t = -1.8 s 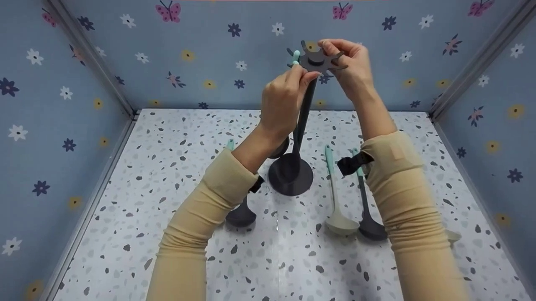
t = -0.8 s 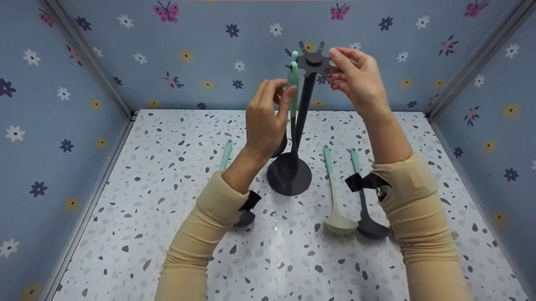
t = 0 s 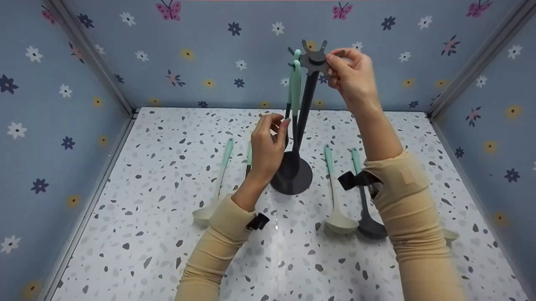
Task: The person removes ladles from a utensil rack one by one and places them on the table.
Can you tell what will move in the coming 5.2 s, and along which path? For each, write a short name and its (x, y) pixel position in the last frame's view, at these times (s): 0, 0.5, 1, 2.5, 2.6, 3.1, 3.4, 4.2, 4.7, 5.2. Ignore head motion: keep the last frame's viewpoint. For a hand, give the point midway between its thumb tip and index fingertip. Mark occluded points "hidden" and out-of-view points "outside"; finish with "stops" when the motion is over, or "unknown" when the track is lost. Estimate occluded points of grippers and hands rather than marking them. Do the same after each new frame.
black ladle with mint handle: (295, 124) (293, 123) (294, 123) (288, 122) (286, 123) (265, 121) (250, 122) (213, 137) (198, 153) (195, 165)
left hand: (281, 116) (287, 129) (291, 136) (284, 138) (283, 137) (265, 136) (250, 137) (206, 151) (188, 165) (184, 177)

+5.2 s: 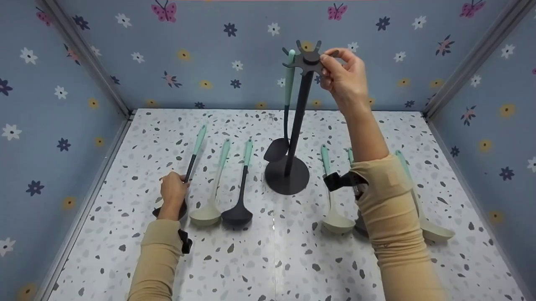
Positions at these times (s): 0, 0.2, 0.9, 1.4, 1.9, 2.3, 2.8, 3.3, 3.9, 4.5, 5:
black ladle with mint handle: (191, 166) (193, 170) (194, 176) (194, 176) (194, 176) (195, 174) (191, 180) stops
left hand: (180, 178) (182, 181) (183, 187) (181, 186) (181, 185) (187, 174) (215, 152) (250, 140) (274, 129) (282, 126) (283, 125)

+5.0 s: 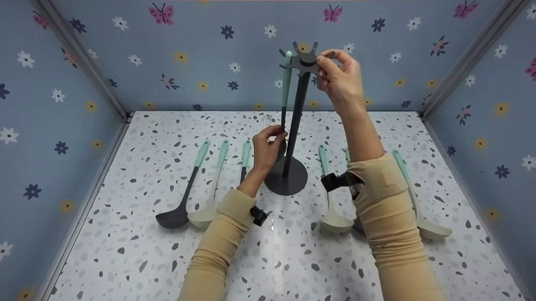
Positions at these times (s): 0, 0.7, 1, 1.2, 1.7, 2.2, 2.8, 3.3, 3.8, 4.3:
black spatula with mint handle: (283, 113) (280, 111) (277, 109) (274, 108) (251, 108) (219, 119) (186, 132) (170, 147) (169, 158) (168, 170)
left hand: (280, 126) (279, 126) (275, 124) (272, 123) (247, 122) (213, 131) (177, 146) (160, 161) (153, 170) (155, 177)

